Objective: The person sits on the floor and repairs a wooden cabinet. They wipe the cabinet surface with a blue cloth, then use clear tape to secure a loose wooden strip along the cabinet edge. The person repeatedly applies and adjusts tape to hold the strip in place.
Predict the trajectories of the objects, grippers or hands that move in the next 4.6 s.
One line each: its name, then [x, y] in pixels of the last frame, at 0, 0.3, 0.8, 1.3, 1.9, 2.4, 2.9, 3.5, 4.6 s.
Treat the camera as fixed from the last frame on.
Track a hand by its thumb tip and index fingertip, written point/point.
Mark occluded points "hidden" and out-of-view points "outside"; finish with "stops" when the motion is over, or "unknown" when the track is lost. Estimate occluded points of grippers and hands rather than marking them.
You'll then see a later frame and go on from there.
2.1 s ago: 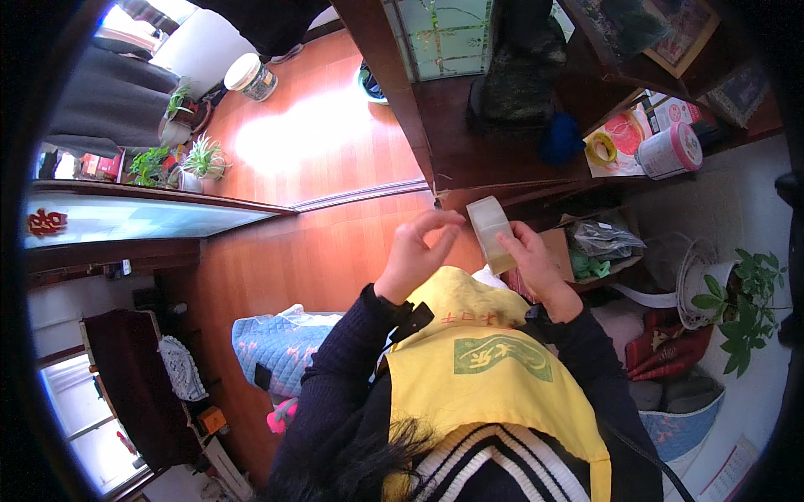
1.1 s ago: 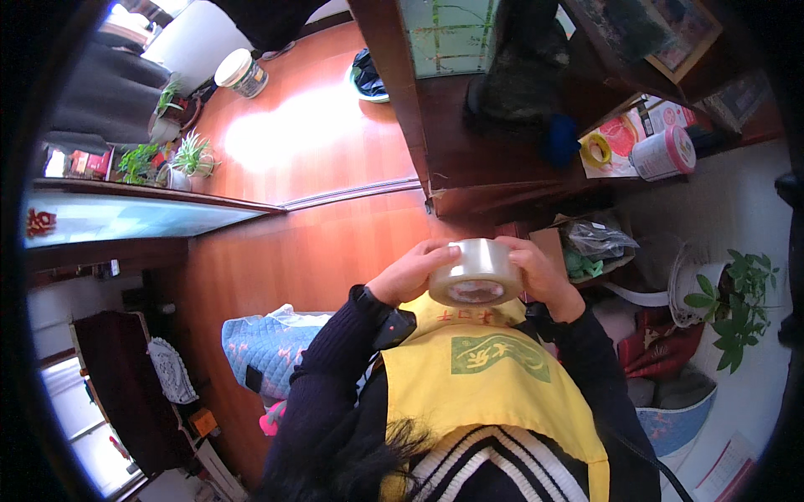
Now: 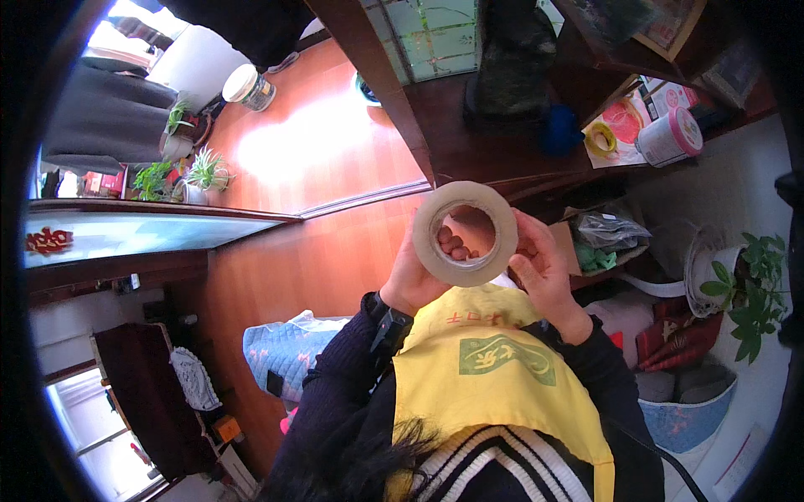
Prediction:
roll of clear tape: [465, 233] [464, 226] [450, 222] [452, 222] [412, 224] [418, 239] [403, 250] [477, 309] [480, 299]
left hand: [417, 206]/[438, 235] [428, 209]/[450, 209] [410, 211]/[435, 202] [415, 208]/[433, 203] [368, 213]/[394, 201] [409, 242]/[418, 234] [417, 254]/[408, 242] [461, 289]/[465, 283] [483, 301]/[484, 298]
right hand: [511, 259]/[516, 214] [506, 253]/[517, 210] [496, 248]/[504, 219] [501, 233]/[505, 221] [465, 272]/[457, 254] [492, 263]/[490, 260] [497, 265]/[497, 264] [489, 308]/[487, 309] [559, 287]/[557, 281]

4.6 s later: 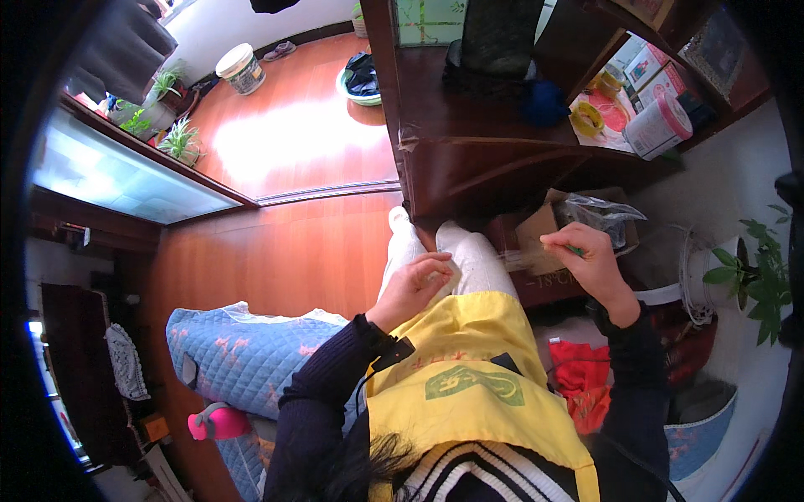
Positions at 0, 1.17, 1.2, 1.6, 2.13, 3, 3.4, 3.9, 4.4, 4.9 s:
roll of clear tape: [441, 276] [366, 245] [366, 246] [369, 249] [371, 255] [384, 258] [381, 257] [385, 255] stops
thin wooden strip: [487, 168] [489, 158] [489, 160] [501, 181] [500, 180] [531, 205] [534, 173] [516, 182] [520, 175] [524, 177]
left hand: [445, 279]/[446, 277] [364, 243]/[365, 238] [365, 244]/[365, 239] [365, 248]/[365, 244] [366, 254]/[366, 250] [380, 254]/[380, 251] [377, 254]/[376, 251] [383, 253]/[381, 251] stops
right hand: [550, 248]/[548, 240] [521, 152]/[520, 153] [521, 153]/[520, 154] [519, 169]/[518, 169] [541, 157]/[532, 162] [568, 165]/[564, 166] [575, 161]/[573, 162] [582, 158]/[581, 162] [587, 157]/[586, 164] [594, 162]/[590, 164]

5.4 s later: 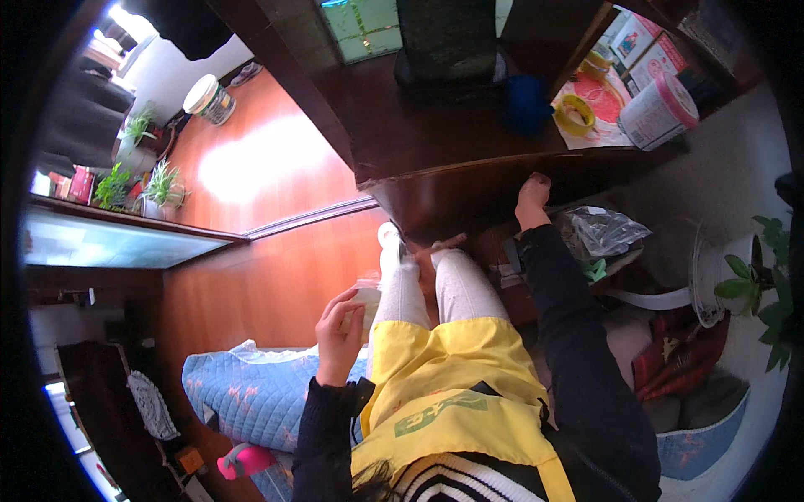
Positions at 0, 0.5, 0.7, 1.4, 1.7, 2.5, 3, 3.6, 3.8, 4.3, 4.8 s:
roll of clear tape: [367, 302] [364, 314] [363, 315] [380, 307] [385, 307] [382, 312] [379, 313] [378, 316] [382, 318] [365, 325] [368, 316]
dark wooden cabinet door: [459, 197] [459, 197] [459, 197] [475, 193] stops
open cardboard box with bags: [588, 245] [588, 245] [588, 245] [588, 245] [588, 245] [588, 245] [588, 245] [572, 252] [568, 249] [570, 267] [569, 264]
left hand: [361, 308]/[360, 306] [359, 314]/[358, 313] [360, 314]/[358, 312] [376, 307]/[375, 306] [380, 306]/[379, 305] [378, 312]/[376, 309] [375, 313]/[374, 312] [374, 314]/[372, 313] [377, 316]/[376, 315] [360, 323]/[360, 321] [362, 315]/[361, 313]
right hand: [540, 169]/[540, 169] [580, 151]/[581, 154] [580, 151]/[581, 152] [577, 151]/[578, 154] [579, 160]/[579, 164] [582, 168]/[584, 170] [573, 157]/[584, 168] [568, 200]/[571, 197] [564, 202]/[566, 200] [575, 231]/[577, 225] [568, 216]/[574, 210]

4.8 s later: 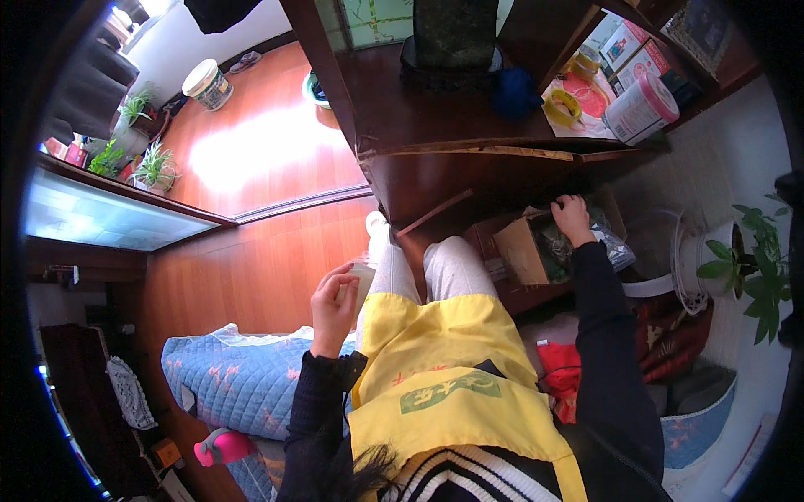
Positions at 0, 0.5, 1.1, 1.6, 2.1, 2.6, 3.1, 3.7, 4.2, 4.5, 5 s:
roll of clear tape: [361, 284] [367, 283] [368, 283] [369, 281] [366, 282] [369, 281] [396, 275] [386, 288] [410, 295] [412, 290] [436, 304]
dark wooden cabinet door: [467, 178] [465, 179] [466, 178] [466, 175] [462, 172] [457, 174] [444, 184] stops
left hand: [354, 282]/[353, 281] [363, 280]/[361, 278] [364, 280]/[362, 278] [365, 278]/[363, 277] [362, 279]/[361, 277] [365, 279]/[364, 276] [399, 274]/[398, 269] [391, 283]/[389, 276] [411, 295]/[412, 274] [421, 291]/[415, 264] [448, 338]/[447, 281]
right hand: [554, 204]/[559, 199] [557, 165]/[567, 150] [565, 162]/[580, 165] [560, 160]/[557, 161] [550, 151]/[548, 151] [524, 140]/[523, 141] [414, 234]/[392, 218] [441, 286]/[445, 279] [480, 231]/[479, 231] [495, 234]/[493, 227] [482, 268]/[484, 264]

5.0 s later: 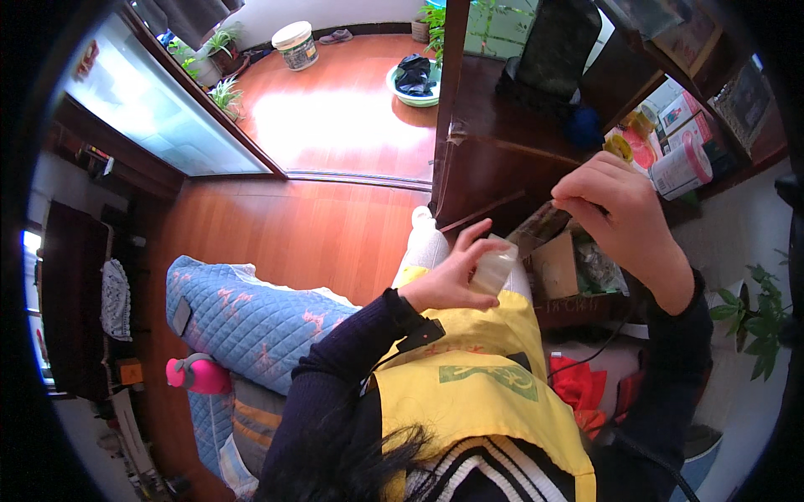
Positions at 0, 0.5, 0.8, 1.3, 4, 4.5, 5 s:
roll of clear tape: [492, 266] [479, 269] [484, 301] [485, 306] [412, 162] [490, 115] [488, 102]
length of clear tape: hidden hidden hidden hidden [675, 448] [666, 281] [576, 227]
left hand: [493, 302]/[508, 247] [497, 255]/[480, 223] [503, 309]/[513, 266] [500, 301]/[496, 271] [421, 191]/[409, 191] [507, 154]/[510, 149] [506, 123]/[501, 121]
right hand: [569, 200]/[572, 194] [637, 220]/[644, 220] [637, 191]/[646, 187] [658, 223]/[664, 222] [755, 391]/[769, 365] [697, 279]/[696, 277] [576, 217]/[578, 215]

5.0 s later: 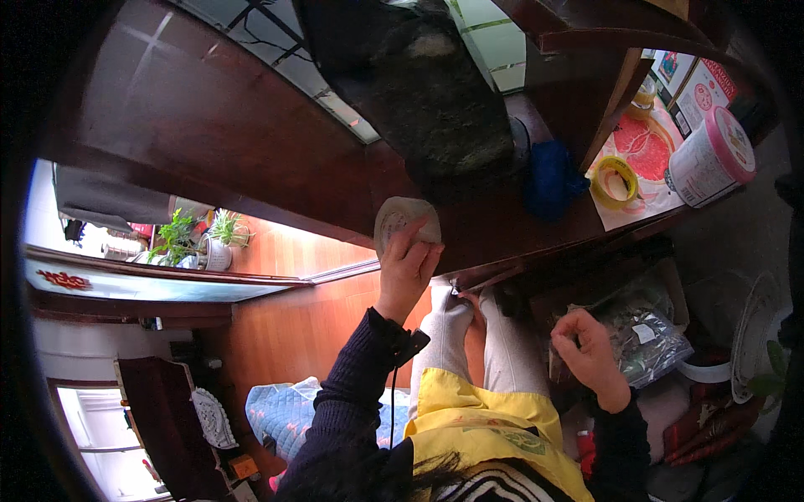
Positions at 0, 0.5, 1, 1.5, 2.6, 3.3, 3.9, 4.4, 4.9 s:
roll of clear tape: [407, 231] [417, 229] [429, 243] [427, 242] [405, 223] stops
length of clear tape: [557, 355] [547, 360] hidden hidden [527, 333] [526, 370] [500, 396] [472, 377] [465, 375]
left hand: [439, 247]/[431, 249] [452, 255]/[449, 251] [448, 283]/[450, 277] [446, 272]/[449, 259] [481, 316]/[479, 281] [482, 389]/[491, 386] [436, 389]/[435, 387] [396, 374]/[396, 374] [387, 358]/[388, 362]
right hand: [557, 339]/[561, 334] [542, 334]/[546, 330] [461, 287]/[467, 263] [456, 279]/[460, 280] [579, 254]/[555, 245] [629, 294]/[601, 282] [620, 349]/[586, 322] [579, 366]/[582, 345] [555, 389]/[552, 400]

